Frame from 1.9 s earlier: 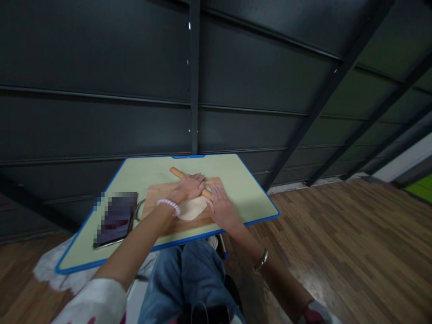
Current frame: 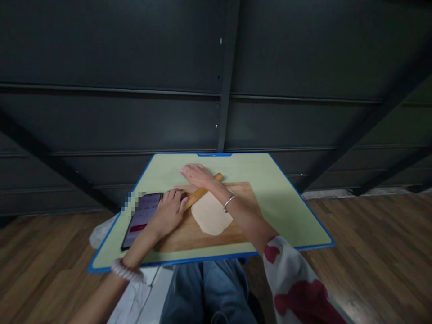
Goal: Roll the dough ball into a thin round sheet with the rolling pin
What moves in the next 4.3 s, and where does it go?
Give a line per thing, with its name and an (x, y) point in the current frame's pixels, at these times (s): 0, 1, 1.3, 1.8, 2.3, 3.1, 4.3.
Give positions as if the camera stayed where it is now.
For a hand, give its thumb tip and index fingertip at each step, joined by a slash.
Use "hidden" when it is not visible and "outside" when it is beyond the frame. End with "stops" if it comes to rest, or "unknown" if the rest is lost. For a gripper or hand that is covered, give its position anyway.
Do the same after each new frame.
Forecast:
wooden rolling pin: (191, 200) (200, 220) (202, 219) (202, 199) (203, 190) (204, 202) (204, 206)
left hand: (187, 200)/(187, 197) (204, 223)/(200, 208) (213, 223)/(209, 206) (217, 192)/(212, 182) (217, 178)/(212, 181) (221, 200)/(223, 189) (225, 209)/(230, 200)
right hand: (180, 172)/(182, 172) (225, 216)/(222, 207) (227, 227)/(225, 208) (219, 197)/(219, 189) (217, 181)/(217, 181) (223, 199)/(216, 195) (222, 204)/(217, 199)

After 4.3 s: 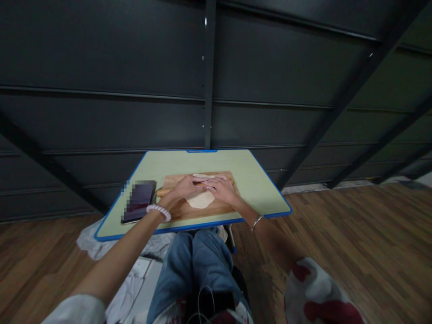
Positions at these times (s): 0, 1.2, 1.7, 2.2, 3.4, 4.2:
wooden rolling pin: (192, 188) (191, 189) (191, 189) (192, 189) (193, 198) (197, 179)
left hand: (208, 188)/(213, 182) (209, 189)/(213, 182) (209, 189)/(213, 182) (208, 186)/(214, 182) (187, 202)/(188, 190) (192, 162)/(187, 166)
right hand: (206, 187)/(202, 184) (206, 187)/(201, 184) (207, 188)/(201, 184) (206, 188)/(202, 184) (220, 196)/(213, 191) (212, 160)/(214, 165)

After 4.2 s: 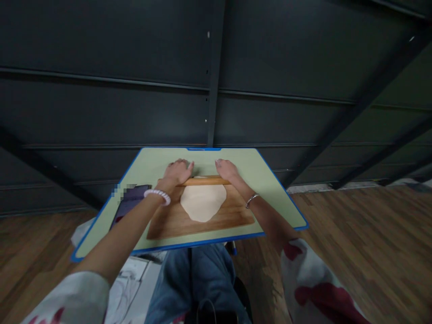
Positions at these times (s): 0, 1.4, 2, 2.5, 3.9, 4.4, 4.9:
wooden rolling pin: (198, 182) (192, 208) (200, 194) (208, 183) (200, 198) (199, 195) (203, 188)
left hand: (193, 163)/(187, 167) (186, 209)/(189, 193) (209, 190)/(208, 179) (221, 173)/(216, 174) (207, 197)/(204, 192) (211, 202)/(205, 192) (213, 194)/(208, 184)
right hand: (215, 160)/(217, 166) (211, 234)/(209, 213) (216, 206)/(220, 191) (223, 181)/(221, 176) (215, 210)/(212, 196) (220, 187)/(218, 183) (224, 168)/(223, 169)

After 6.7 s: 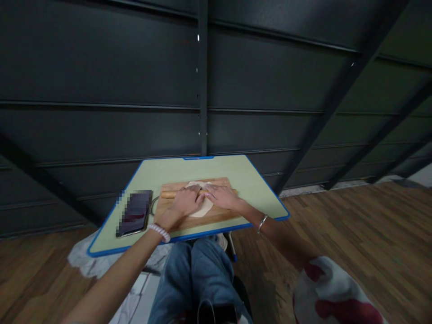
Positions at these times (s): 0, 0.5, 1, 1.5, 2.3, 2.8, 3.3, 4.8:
wooden rolling pin: (196, 193) (199, 203) (198, 189) (197, 184) (197, 188) (199, 195) stops
left hand: (204, 193)/(201, 189) (203, 212)/(202, 198) (196, 186)/(196, 184) (197, 177)/(195, 180) (199, 187)/(198, 181) (209, 205)/(201, 191) (195, 193)/(188, 191) (194, 198)/(189, 190)
right hand: (206, 195)/(203, 188) (208, 209)/(203, 196) (204, 180)/(206, 182) (200, 171)/(202, 174) (203, 179)/(204, 181) (205, 191)/(200, 187) (203, 192)/(196, 188) (194, 196)/(189, 191)

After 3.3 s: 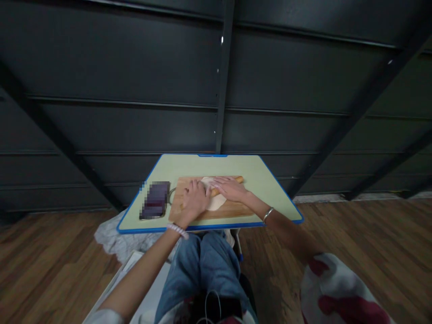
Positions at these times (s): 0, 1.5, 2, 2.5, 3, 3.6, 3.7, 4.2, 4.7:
left hand: (209, 188)/(203, 186) (209, 193)/(203, 185) (209, 192)/(205, 182) (205, 176)/(202, 179) (206, 173)/(202, 179) (206, 188)/(207, 183) (206, 193)/(207, 186) (208, 190)/(208, 185) (211, 178)/(209, 179)
right hand: (216, 188)/(210, 183) (208, 190)/(203, 186) (210, 191)/(204, 184) (202, 175)/(203, 177) (208, 172)/(208, 176) (208, 187)/(207, 184) (209, 193)/(207, 187) (211, 194)/(209, 188) (213, 182)/(210, 181)

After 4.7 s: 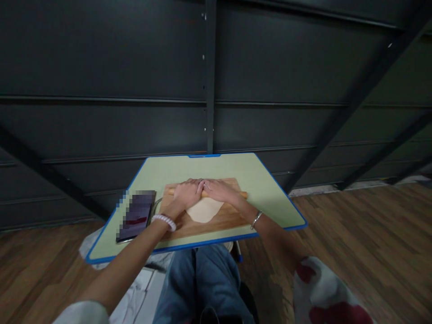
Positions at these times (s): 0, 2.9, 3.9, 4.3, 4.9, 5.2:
wooden rolling pin: (208, 193) (237, 183) (232, 180) (223, 181) (210, 196) (203, 203)
flattened dough sheet: (205, 205) (206, 202) (201, 198) (200, 198) (201, 207) (201, 207)
left hand: (203, 184)/(200, 184) (204, 188)/(197, 190) (222, 201)/(224, 191) (226, 203)/(225, 194) (189, 192)/(192, 185) (193, 190)/(192, 186)
right hand: (205, 188)/(202, 186) (230, 170)/(228, 175) (222, 173)/(222, 173) (212, 183)/(215, 176) (203, 198)/(200, 188) (202, 204)/(202, 196)

